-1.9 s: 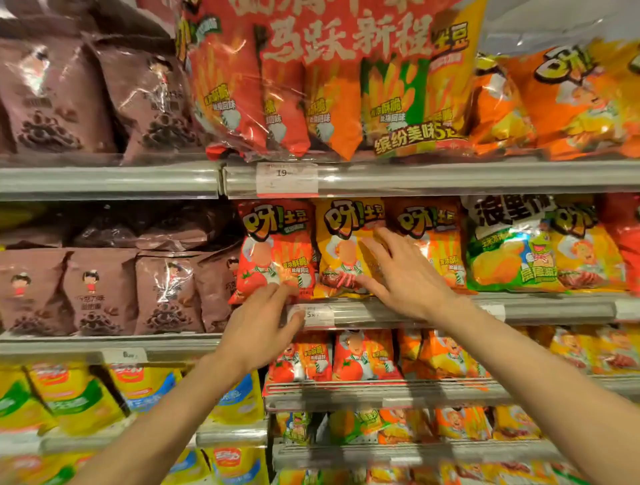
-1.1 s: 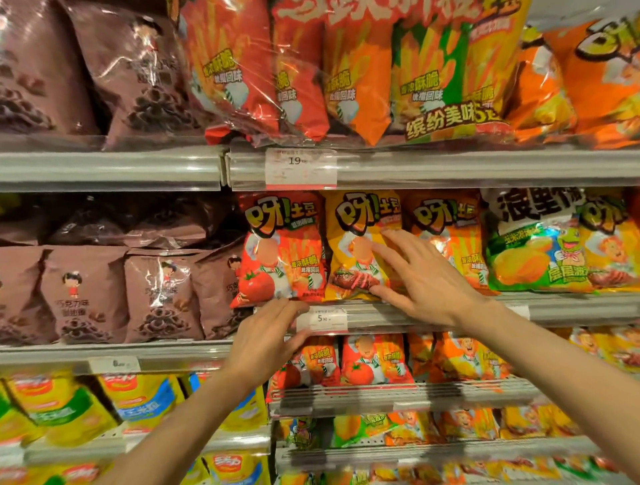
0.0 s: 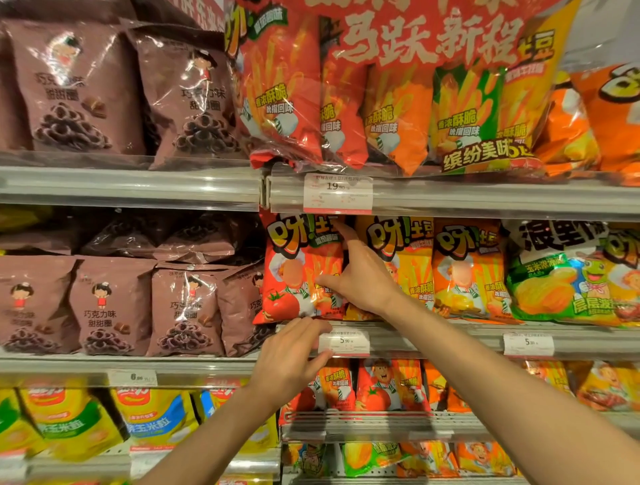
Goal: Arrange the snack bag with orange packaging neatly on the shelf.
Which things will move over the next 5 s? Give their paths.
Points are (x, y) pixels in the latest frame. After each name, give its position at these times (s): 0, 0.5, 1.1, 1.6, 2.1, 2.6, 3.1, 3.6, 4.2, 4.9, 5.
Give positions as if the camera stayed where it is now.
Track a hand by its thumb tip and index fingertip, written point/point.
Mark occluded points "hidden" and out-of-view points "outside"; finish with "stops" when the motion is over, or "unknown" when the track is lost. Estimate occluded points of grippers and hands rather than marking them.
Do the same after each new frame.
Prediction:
left hand: (333, 353)/(329, 330) (334, 353)/(329, 330) (345, 350)/(341, 325) (346, 347)/(341, 321) (344, 350)/(341, 325) (354, 380)/(347, 346) (471, 411)/(453, 379) (531, 374)/(518, 348) (517, 354)/(515, 331) (521, 351)/(516, 333) (522, 352)/(515, 334)
right hand: (316, 277)/(337, 219) (319, 271)/(340, 224) (408, 258)/(431, 247) (397, 254)/(415, 247) (401, 256)/(430, 245) (420, 387)/(443, 346) (560, 434)/(560, 402) outside/(639, 369) (554, 351)/(554, 338) (557, 280)/(547, 256) (525, 270)/(521, 240)

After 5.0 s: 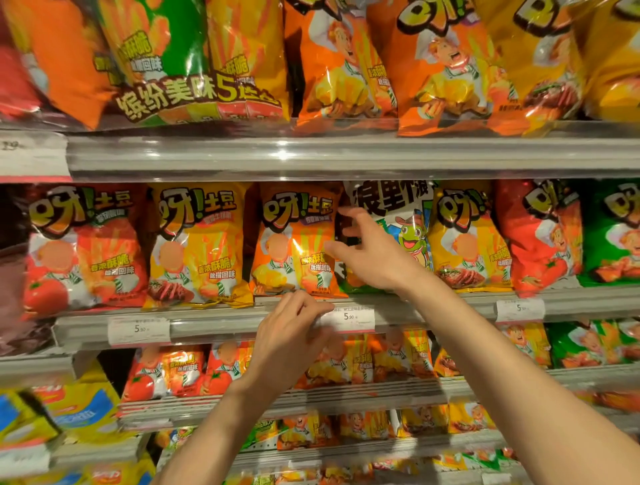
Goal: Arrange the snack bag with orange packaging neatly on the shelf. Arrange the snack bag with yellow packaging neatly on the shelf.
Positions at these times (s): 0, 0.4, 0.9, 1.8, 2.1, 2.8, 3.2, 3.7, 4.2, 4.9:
left hand: (332, 329)/(329, 310) (329, 333)/(328, 308) (330, 334)/(329, 309) (340, 332)/(339, 311) (346, 321)/(341, 301) (344, 322)/(342, 300) (344, 326)/(341, 303) (340, 337)/(337, 315) (369, 402)/(358, 373) (530, 365)/(508, 339)
right hand: (325, 240)/(339, 206) (300, 242)/(323, 210) (309, 241)/(328, 196) (409, 236)/(421, 209) (392, 254)/(422, 196) (387, 259)/(408, 195) (387, 257)/(417, 200) (392, 341)/(420, 296) (458, 438)/(476, 397) outside/(632, 345)

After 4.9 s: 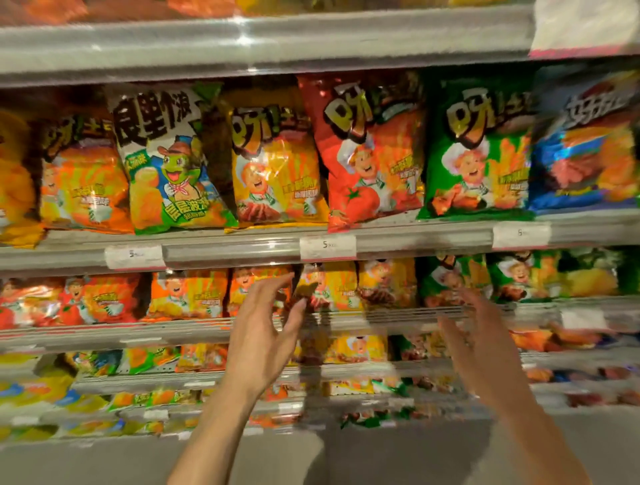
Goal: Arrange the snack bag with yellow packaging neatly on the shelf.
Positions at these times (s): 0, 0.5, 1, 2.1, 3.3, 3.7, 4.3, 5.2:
red tomato potato-stick bag: (368, 148) (368, 148) (368, 148) (368, 148) (368, 148) (368, 148) (374, 161) (376, 160)
left hand: (302, 302)/(293, 277) (305, 259)/(301, 240) (306, 259)/(302, 235) (303, 260)/(303, 232) (304, 259)/(303, 232) (309, 262)/(307, 239) (315, 259)/(310, 239) (315, 260)/(309, 239)
right hand: (438, 316)/(454, 283) (369, 253)/(367, 235) (351, 252)/(351, 230) (280, 159)/(314, 124) (281, 160)/(305, 110) (379, 155)/(378, 135) (380, 143)/(396, 126) (373, 143)/(411, 132)

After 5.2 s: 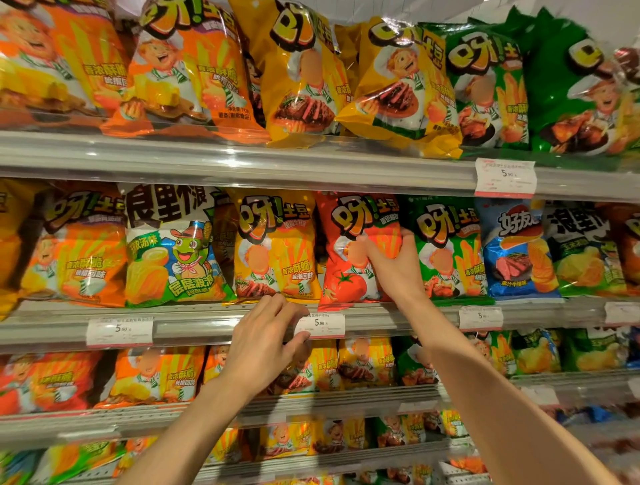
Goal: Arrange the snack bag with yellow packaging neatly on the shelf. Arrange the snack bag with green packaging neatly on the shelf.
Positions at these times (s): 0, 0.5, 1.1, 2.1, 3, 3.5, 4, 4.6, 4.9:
left hand: (307, 338)/(303, 317) (310, 334)/(306, 315) (334, 412)/(320, 379) (502, 356)/(483, 332) (471, 330)/(468, 309) (471, 328)/(468, 308) (472, 328)/(468, 308) (478, 330)/(472, 309) (481, 328)/(473, 308)
right hand: (361, 237)/(389, 229) (366, 266)/(410, 237) (403, 427)/(420, 389) (596, 372)/(595, 346) (507, 328)/(495, 309) (473, 260)/(477, 210) (463, 257)/(474, 207) (528, 266)/(522, 243) (539, 266)/(547, 228)

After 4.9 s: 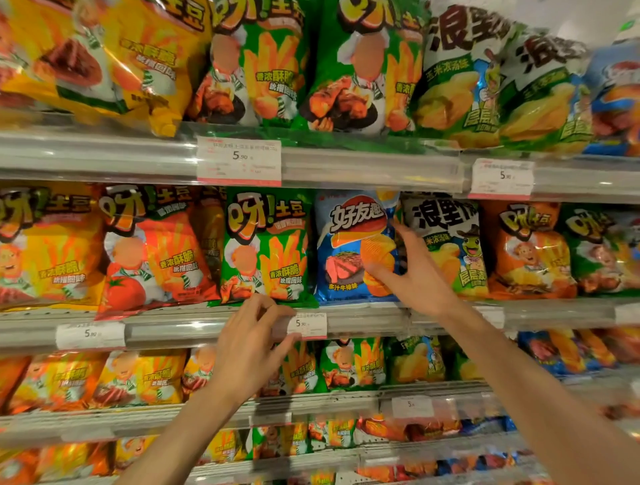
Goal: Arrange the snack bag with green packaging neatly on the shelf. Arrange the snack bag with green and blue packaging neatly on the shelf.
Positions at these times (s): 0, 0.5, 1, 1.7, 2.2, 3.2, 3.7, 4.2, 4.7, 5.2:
left hand: (297, 337)/(291, 315) (296, 337)/(290, 314) (298, 337)/(290, 314) (303, 395)/(299, 357) (356, 438)/(350, 407) (469, 346)/(468, 317) (469, 332)/(460, 309) stops
right hand: (364, 267)/(388, 223) (361, 257)/(395, 212) (356, 256)/(389, 222) (366, 405)/(382, 360) (449, 457)/(449, 427) (565, 335)/(557, 314) (508, 328)/(502, 306) (517, 279)/(508, 254) (465, 258)/(477, 209) (464, 265)/(477, 213)

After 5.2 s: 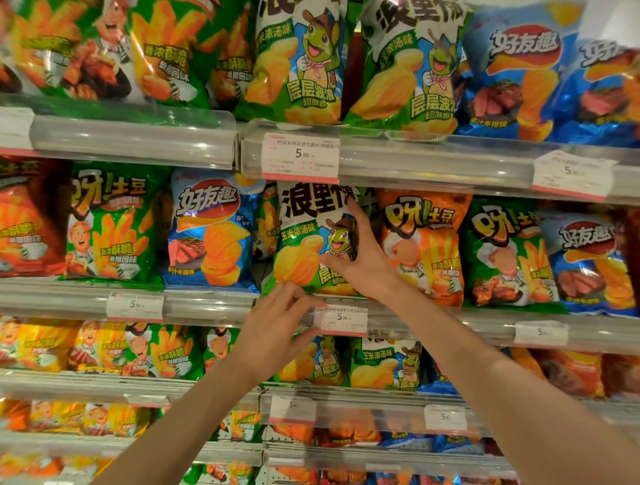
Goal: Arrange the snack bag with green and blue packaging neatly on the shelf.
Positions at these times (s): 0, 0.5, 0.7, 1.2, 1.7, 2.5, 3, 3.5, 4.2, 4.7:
orange potato-stick bag: (424, 246) (424, 246) (424, 246) (420, 247) (417, 248) (409, 245) stops
left hand: (319, 333)/(318, 303) (320, 331)/(317, 304) (324, 332)/(321, 305) (334, 331)/(331, 305) (335, 332)/(332, 304) (335, 333)/(332, 305) (335, 332)/(332, 305) (336, 332)/(332, 304) (334, 331)/(331, 305) (337, 340)/(329, 316)
right hand: (322, 259)/(350, 203) (324, 257)/(353, 202) (353, 247)/(364, 205) (441, 247)/(458, 218) (431, 232)/(445, 203) (422, 242)/(444, 203) (437, 232)/(449, 204) (423, 245)/(456, 212) (418, 256)/(452, 223) (410, 350)/(435, 308)

